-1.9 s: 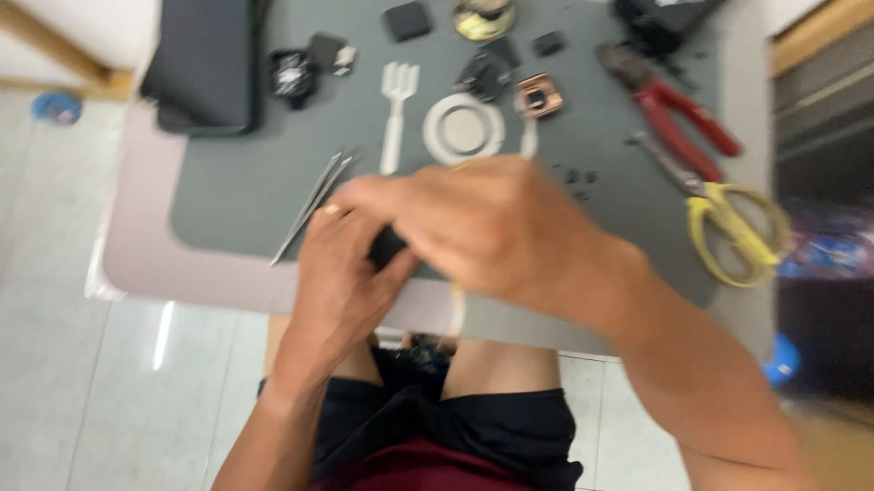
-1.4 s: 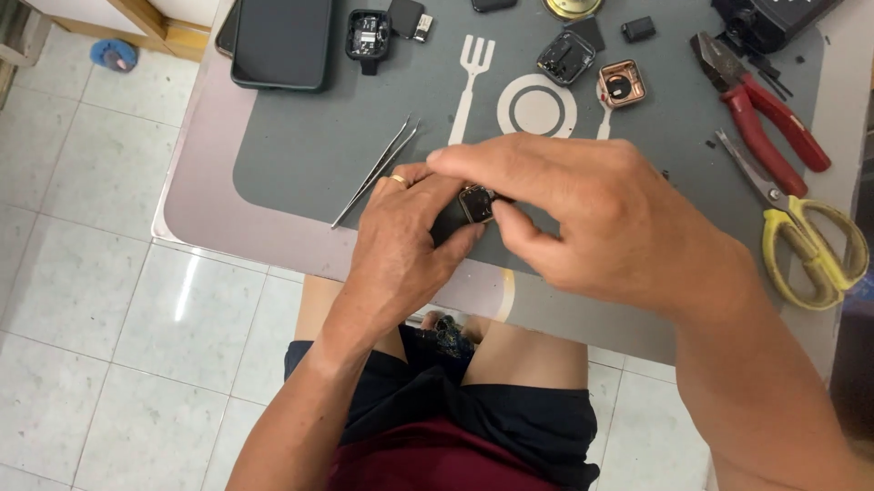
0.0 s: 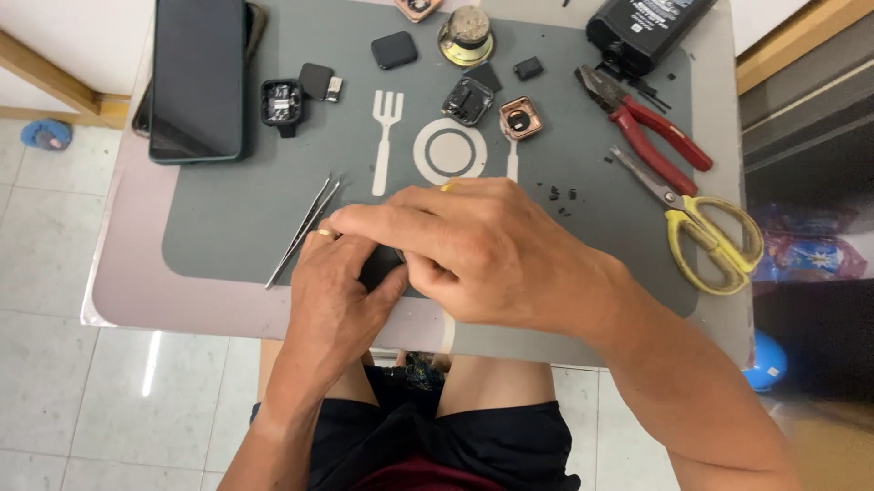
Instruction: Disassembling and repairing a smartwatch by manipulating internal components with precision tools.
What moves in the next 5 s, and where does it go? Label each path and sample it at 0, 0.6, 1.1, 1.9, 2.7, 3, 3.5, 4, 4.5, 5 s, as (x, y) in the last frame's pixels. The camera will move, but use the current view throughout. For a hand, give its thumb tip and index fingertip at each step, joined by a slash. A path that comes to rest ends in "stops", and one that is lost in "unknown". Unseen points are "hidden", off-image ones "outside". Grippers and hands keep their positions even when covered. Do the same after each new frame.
black precision screwdriver: hidden (416, 232) (420, 227) (424, 224) (419, 236) (424, 231) (420, 232) (416, 234) (446, 197) (486, 192)
left hand: (399, 266)/(389, 260) (403, 268)/(406, 216) (406, 266)/(395, 206) (407, 267)/(394, 205) (404, 268)/(404, 216) (405, 267)/(402, 216) (404, 266)/(397, 206) (403, 267)/(407, 210) (384, 248)/(365, 214) (284, 255)/(288, 260)
right hand: (424, 218)/(343, 218) (416, 223)/(357, 205) (425, 221)/(358, 201) (418, 216)/(362, 201) (428, 231)/(354, 215) (414, 225)/(361, 213) (403, 225)/(361, 201) (429, 230)/(348, 205) (439, 190)/(389, 157) (477, 176)/(434, 151)

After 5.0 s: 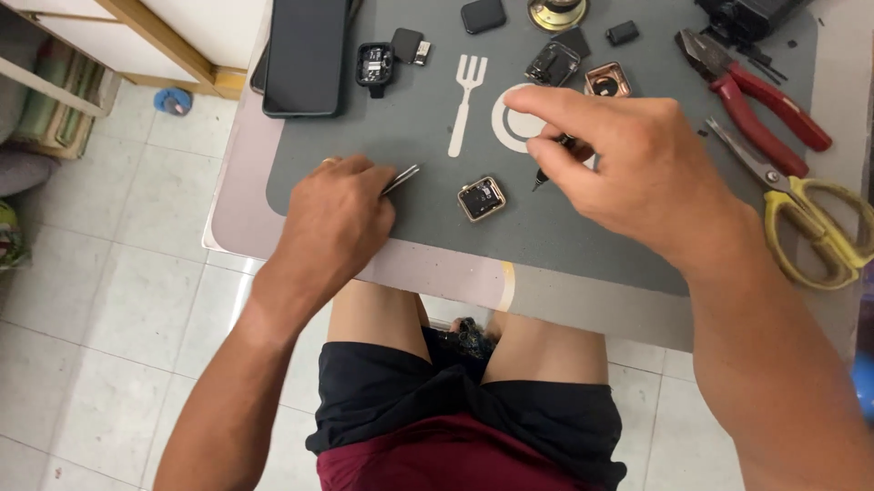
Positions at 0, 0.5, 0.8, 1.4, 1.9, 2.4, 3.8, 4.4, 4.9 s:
open gold smartwatch body with black internals: (481, 198) (481, 198) (481, 198) (481, 198) (481, 198) (481, 198) (481, 198) (494, 223) (489, 245)
curved metal tweezers: (393, 183) (452, 212) (445, 206) (451, 205) (411, 138) outside (363, 143) (351, 146) (351, 146)
black precision screwdriver: (564, 147) (575, 150) (570, 150) (555, 172) (589, 144) outside (658, 126) (686, 219) (556, 186)
left hand: (366, 202)/(369, 207) (435, 209)/(411, 230) (435, 209)/(402, 217) (438, 191)/(397, 219) (422, 142)/(419, 136) outside/(489, 16) (373, 149)/(367, 130) (491, 244)/(481, 202) (485, 257)/(482, 223)
right hand: (556, 132)/(517, 103) (551, 125)/(516, 104) (538, 128)/(519, 104) (516, 156)/(495, 129) (553, 121)/(546, 105) outside (654, 115)/(663, 102) (652, 240)/(658, 228) (568, 191)/(578, 205)

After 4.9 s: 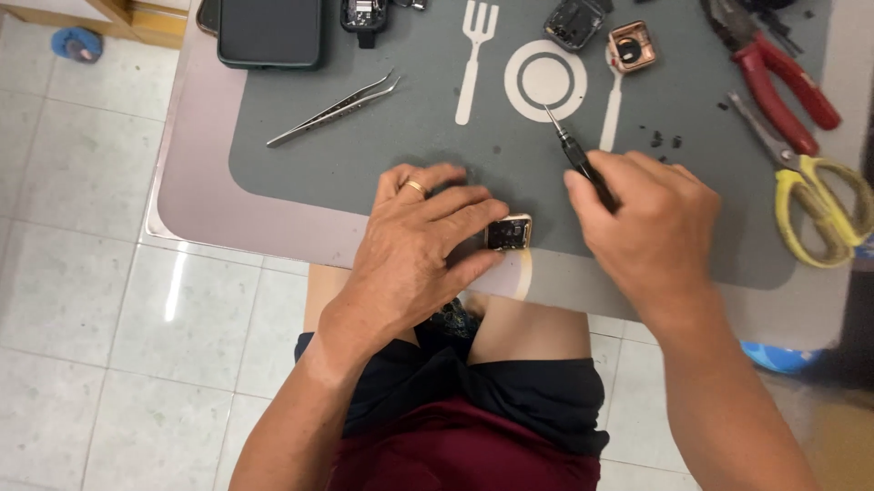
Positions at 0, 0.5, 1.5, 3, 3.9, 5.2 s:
open gold smartwatch body with black internals: (508, 233) (430, 215) (480, 192) (451, 203) (451, 207) (449, 212)
curved metal tweezers: (335, 110) (335, 110) (611, 224) (537, 274) (528, 273) (522, 278)
black precision screwdriver: (584, 166) (543, 197) (566, 187) stops
left hand: (503, 247)/(504, 209) (418, 238)/(412, 199) (461, 160)/(494, 129) (408, 157)/(454, 187) (408, 157)/(449, 190) (403, 165)/(442, 198)
right hand: (587, 171)/(601, 187) (517, 167)/(509, 145) (588, 217)/(588, 196) (503, 245)/(505, 235) (493, 241)/(498, 232) (487, 241)/(489, 243)

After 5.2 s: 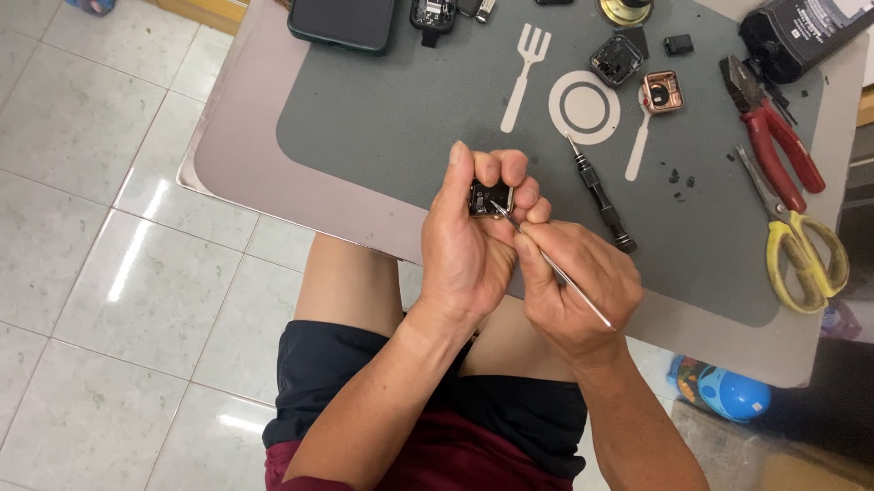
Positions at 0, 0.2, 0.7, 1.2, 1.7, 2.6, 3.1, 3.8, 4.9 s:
curved metal tweezers: (554, 267) (558, 262) (557, 264) (556, 273) (555, 271) (578, 273) (569, 266) (567, 266) (557, 275)
left hand: (455, 147)/(487, 184) (457, 146)/(491, 183) (458, 147)/(492, 184) (453, 152)/(487, 188) (454, 151)/(487, 189) (451, 154)/(486, 194) (459, 152)/(493, 192) (459, 153)/(489, 199) (450, 161)/(473, 213)
right hand: (525, 230)/(525, 232) (533, 223)/(527, 229) (531, 226)/(527, 231) (525, 234)/(524, 239) (527, 235)/(526, 237) (545, 232)/(538, 241) (542, 227)/(536, 235) (543, 225)/(534, 233) (524, 236)/(525, 243)

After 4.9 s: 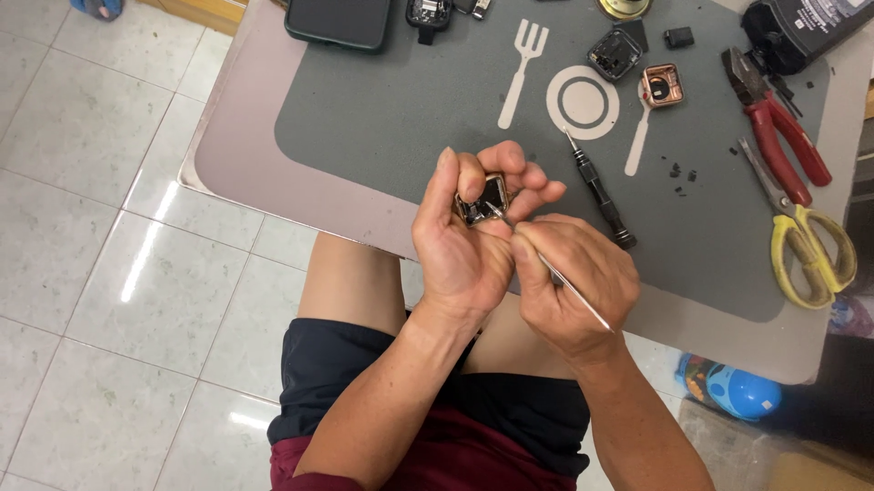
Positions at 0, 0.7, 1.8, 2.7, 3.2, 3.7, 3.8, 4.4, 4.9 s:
open gold smartwatch body with black internals: (482, 199) (484, 199) (487, 199) (484, 210) (492, 212) (492, 210) (493, 209) (500, 203) (506, 206)
curved metal tweezers: (552, 269) (556, 270) (559, 272) (611, 284) (600, 269) (591, 262) (590, 262) (571, 264) (578, 264)
left hand: (444, 156)/(468, 208) (443, 156)/(467, 208) (445, 155)/(469, 207) (444, 157)/(469, 206) (455, 159)/(478, 219) (456, 157)/(481, 217) (457, 155)/(487, 212) (461, 140)/(529, 172) (466, 140)/(537, 175)
right hand: (518, 230)/(519, 237) (527, 227)/(524, 236) (530, 225)/(524, 234) (567, 247)/(552, 248) (567, 238)/(551, 234) (559, 232)/(547, 229) (558, 232)/(546, 226) (542, 230)/(538, 223) (553, 225)/(548, 218)

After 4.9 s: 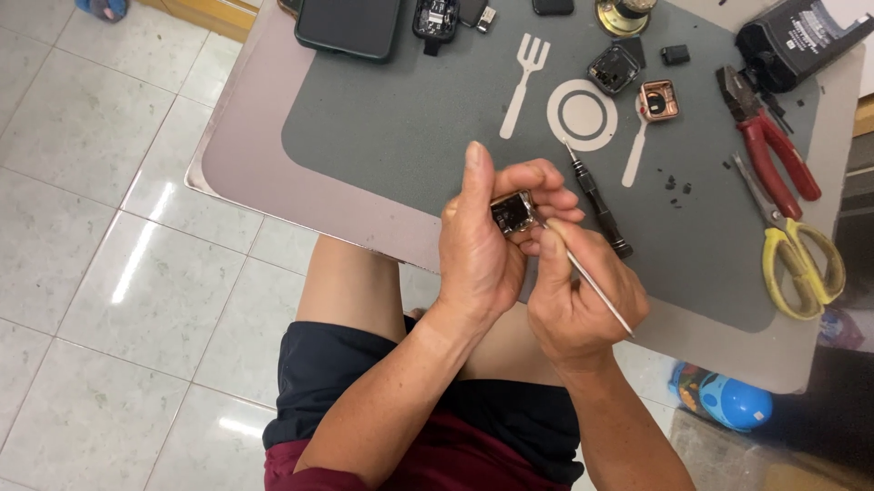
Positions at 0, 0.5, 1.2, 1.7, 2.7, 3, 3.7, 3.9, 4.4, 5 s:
curved metal tweezers: (580, 270) (576, 277) (573, 276) (563, 284) (569, 279) (568, 279) (554, 288) (567, 279) (565, 279) (553, 288)
left hand: (473, 148)/(541, 183) (472, 151)/(539, 185) (467, 151)/(532, 184) (464, 152)/(535, 182) (464, 158)/(527, 179) (465, 158)/(527, 179) (459, 160)/(524, 182) (464, 159)/(528, 181) (464, 160)/(528, 182) (460, 163)/(522, 185)
right hand: (557, 232)/(551, 225) (552, 236)/(547, 226) (546, 238)/(544, 228) (537, 244)/(532, 236) (539, 234)/(534, 236) (540, 234)/(533, 238) (524, 240)/(524, 245) (538, 232)/(531, 236) (533, 235)/(528, 240) (524, 241)/(524, 247)

